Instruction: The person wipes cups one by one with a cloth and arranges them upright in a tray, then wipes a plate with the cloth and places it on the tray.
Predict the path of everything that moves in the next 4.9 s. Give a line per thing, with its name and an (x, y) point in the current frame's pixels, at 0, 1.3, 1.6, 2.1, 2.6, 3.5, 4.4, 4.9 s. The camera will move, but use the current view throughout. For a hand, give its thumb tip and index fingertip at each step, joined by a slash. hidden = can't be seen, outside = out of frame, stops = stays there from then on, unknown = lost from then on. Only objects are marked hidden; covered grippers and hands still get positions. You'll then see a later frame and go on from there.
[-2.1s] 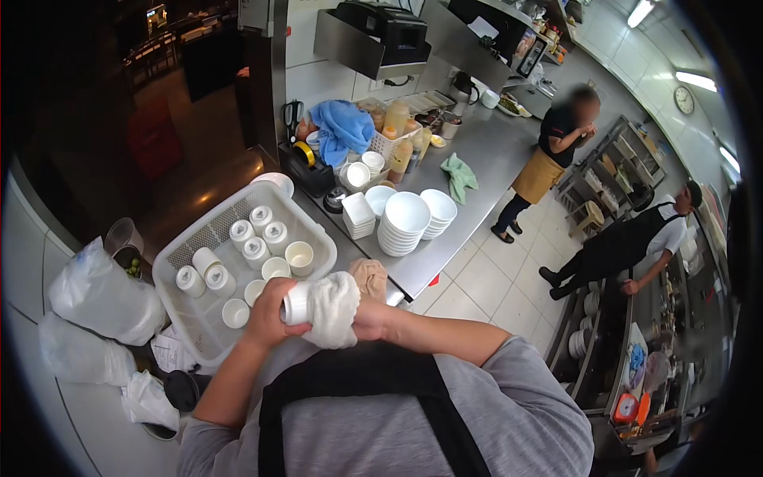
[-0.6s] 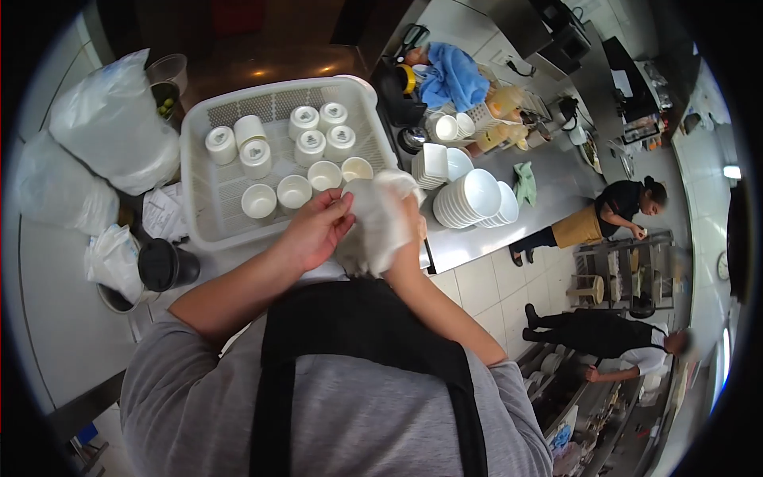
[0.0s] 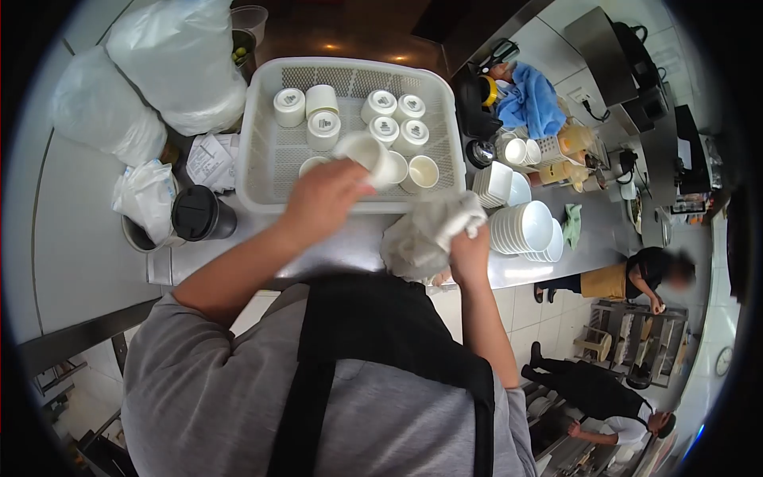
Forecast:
white wiping cloth: (429, 235) (421, 251) (459, 233) (425, 230) (424, 230) (428, 228) (422, 242) (422, 250)
small white cup: (362, 157) (396, 171) (430, 182) hidden hidden (406, 176) stops
small white cup: (323, 128) (323, 128) (323, 128) (323, 128) (323, 128) (327, 128) (416, 205) (434, 207)
left hand: (365, 188)/(358, 177) (374, 160)/(373, 159) (406, 162)/(396, 159) (419, 169)/(413, 170) (427, 189)/(413, 162) (325, 147)/(343, 125) (418, 177)/(417, 190) (433, 200)/(438, 184)
right hand: (451, 222)/(448, 208) (455, 254)/(456, 243) (470, 219)/(475, 203) (440, 184)/(445, 180) (429, 178)/(428, 164) (463, 182)/(464, 163) (419, 232)/(422, 223) (421, 236)/(429, 215)

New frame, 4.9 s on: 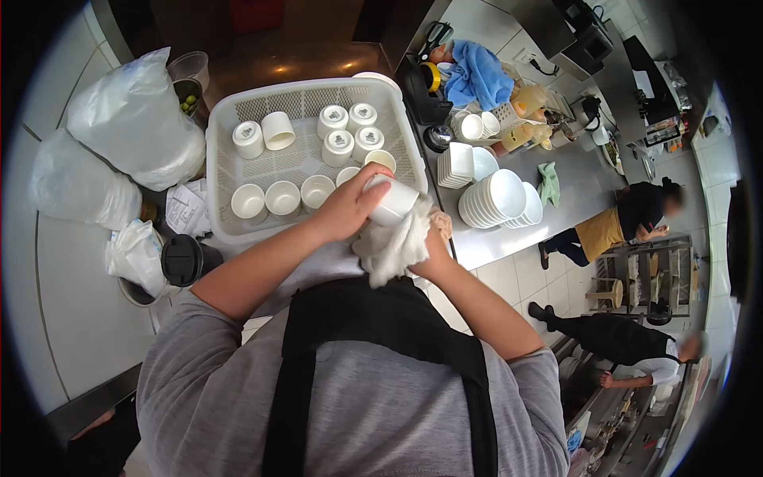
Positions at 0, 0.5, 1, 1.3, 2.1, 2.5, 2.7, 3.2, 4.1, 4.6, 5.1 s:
white wiping cloth: (393, 244) (404, 243) (423, 220) (394, 215) (405, 254) (414, 228) (405, 235) (391, 244) (388, 244) (394, 239) (413, 278)
small white cup: (392, 202) (386, 208) (399, 195) (402, 199) (411, 215) (386, 190) (354, 152) (318, 160) stops
small white cup: (278, 130) (278, 130) (278, 130) (278, 130) (278, 130) (278, 130) (278, 130) (278, 130) (295, 126) (391, 186) (405, 225)
left hand: (389, 196)/(392, 179) (387, 218)/(399, 188) (380, 188)/(395, 189) (391, 208)/(403, 198) (393, 236)/(408, 178) (377, 215)/(381, 161) (350, 181)/(339, 133) (324, 178)/(303, 152) (311, 137)/(294, 109) (401, 183)/(395, 158) (406, 248)/(413, 194)
right hand: (389, 232)/(393, 210) (410, 216)/(396, 205) (440, 190)/(432, 179) (403, 209)/(403, 187) (422, 202)/(411, 192) (423, 219)/(425, 200) (422, 232)/(421, 219) (409, 258)/(412, 254) (398, 278)/(406, 266) (401, 238)/(403, 214) (411, 240)/(399, 222)

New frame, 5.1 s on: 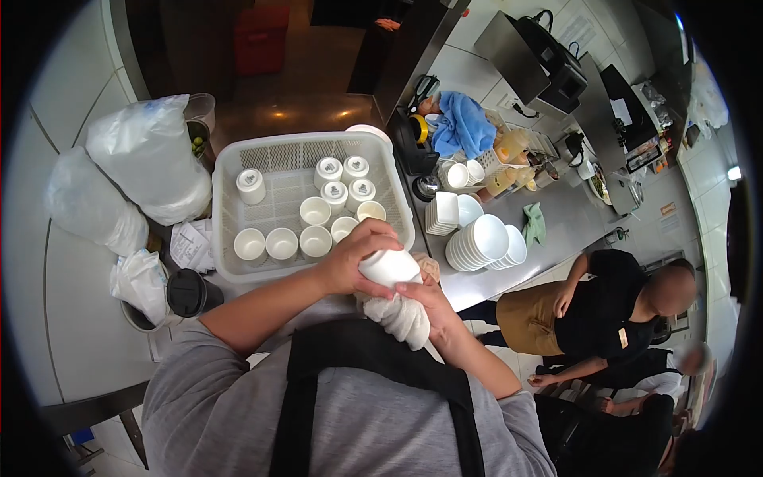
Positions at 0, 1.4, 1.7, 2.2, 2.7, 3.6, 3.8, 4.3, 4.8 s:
white wiping cloth: (399, 316) (401, 310) (408, 305) (411, 278) (386, 276) (388, 289) (389, 274) (382, 289) (376, 290)
small white cup: (390, 268) (415, 272) (417, 275) (411, 232) (291, 182) (280, 211) stops
small white cup: (250, 185) (250, 185) (250, 185) (250, 185) (250, 185) (255, 165) (349, 196) (374, 271) (368, 257)
left hand: (393, 289)/(398, 242) (403, 283)/(422, 248) (401, 269)/(410, 259) (402, 257)/(405, 251) (294, 206)/(297, 202) (258, 175)/(251, 148) (341, 220)/(340, 180) (374, 243)/(377, 254) (366, 254)/(377, 234)
right hand: (397, 282)/(387, 267) (424, 274)/(414, 267) (442, 225)/(431, 234) (444, 216)/(417, 218) (411, 235)/(407, 236) (413, 276)/(410, 290) (416, 251)/(406, 245) (376, 292)/(372, 277) (380, 285)/(373, 267)

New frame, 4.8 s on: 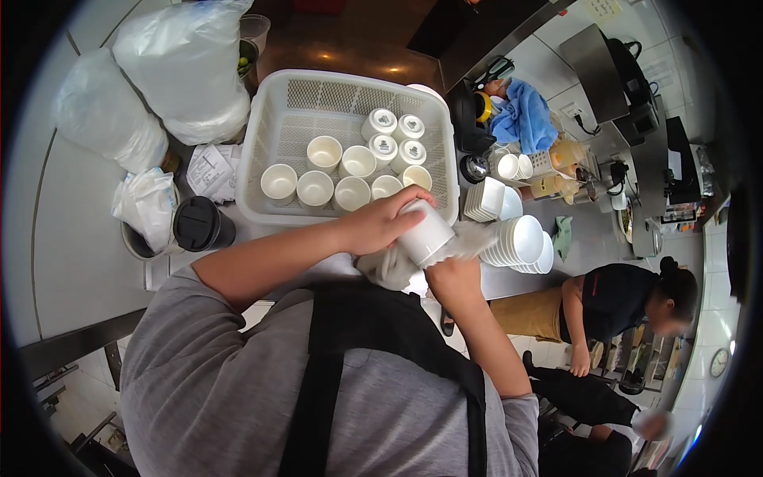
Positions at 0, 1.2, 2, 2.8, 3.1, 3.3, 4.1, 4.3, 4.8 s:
white wiping cloth: (411, 265) (442, 276) (456, 281) (421, 275) (424, 279) (424, 282) (428, 265) (439, 278) (437, 274)
small white cup: (424, 233) (447, 248) (456, 242) (292, 134) (300, 150) stops
small white cup: (381, 123) (381, 123) (381, 123) (381, 123) (381, 123) (381, 123) (445, 176) (450, 247) (451, 240)
left hand: (424, 229)/(433, 207) (435, 254)/(448, 230) (444, 269)/(447, 261) (290, 150)/(284, 143) (287, 162)/(284, 163) (341, 123)/(342, 120) (437, 188)/(433, 145) (455, 252)/(446, 223) (454, 232)/(453, 223)
right hand: (417, 261)/(415, 239) (468, 225)/(461, 232) (488, 212)/(457, 214) (451, 267)/(442, 261) (461, 275)/(452, 271) (465, 277)/(455, 274) (438, 275)/(445, 260) (422, 282)/(437, 253) (426, 271)/(439, 242)

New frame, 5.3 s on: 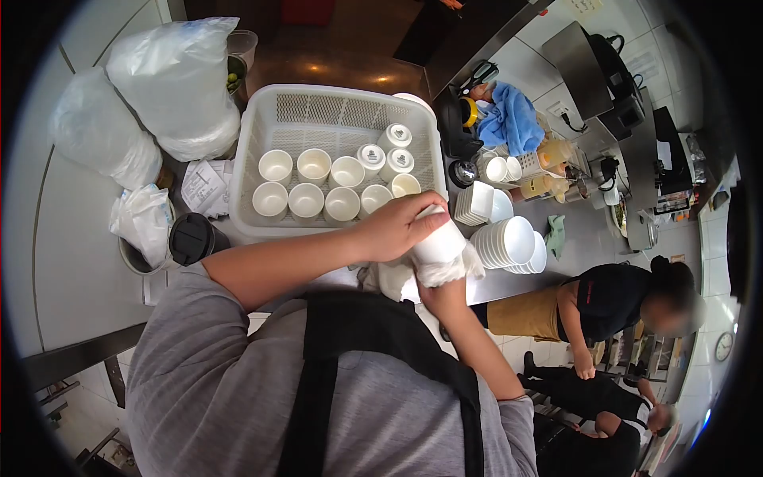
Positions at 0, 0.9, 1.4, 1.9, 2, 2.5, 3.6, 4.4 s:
white wiping cloth: (427, 273) (439, 241) (416, 279) (396, 272) (393, 271) (389, 270) (386, 288) (397, 280)
small white cup: (438, 235) (425, 237) (419, 238) (292, 126) (287, 132) (282, 137) stops
small white cup: (371, 159) (371, 159) (371, 159) (371, 159) (371, 159) (373, 158) (408, 243) (426, 240)
left hand: (442, 231)/(444, 212) (423, 222)/(439, 218) (409, 264)/(409, 255) (295, 141)/(295, 137) (288, 147)/(288, 144) (376, 174)/(380, 149) (413, 232)/(424, 219) (408, 272)/(439, 220)
right hand: (412, 264)/(419, 241) (413, 253)/(421, 232) (443, 224)/(432, 232) (420, 262)/(423, 271) (420, 265)/(427, 272) (419, 267)/(427, 273) (406, 271)/(398, 243) (432, 258)/(429, 231)

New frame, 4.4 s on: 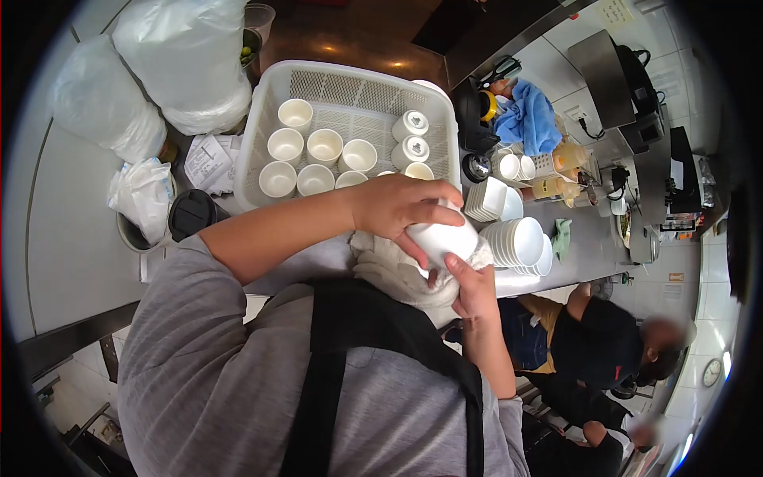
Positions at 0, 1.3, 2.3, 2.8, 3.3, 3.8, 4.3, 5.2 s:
white wiping cloth: (408, 274) (478, 231) (418, 259) (444, 254) (418, 258) (409, 262) (426, 266) (412, 290)
small white cup: (444, 236) (461, 220) (423, 219) (438, 219) (331, 108) (331, 118) stops
small white cup: (411, 125) (411, 125) (411, 125) (411, 125) (411, 125) (411, 125) (418, 105) (432, 249)
left hand: (420, 267)/(458, 217) (449, 236)/(460, 236) (435, 234)/(432, 210) (438, 215)/(435, 204) (337, 125)/(330, 128) (395, 120)/(406, 115) (415, 121)/(428, 100) (426, 265)/(448, 228)
right hand: (447, 255)/(445, 226) (488, 220)/(474, 206) (402, 264)/(405, 247) (501, 233)/(482, 223) (453, 261)/(446, 248) (421, 283)/(435, 282) (462, 283)/(472, 276) (422, 272)/(423, 248)

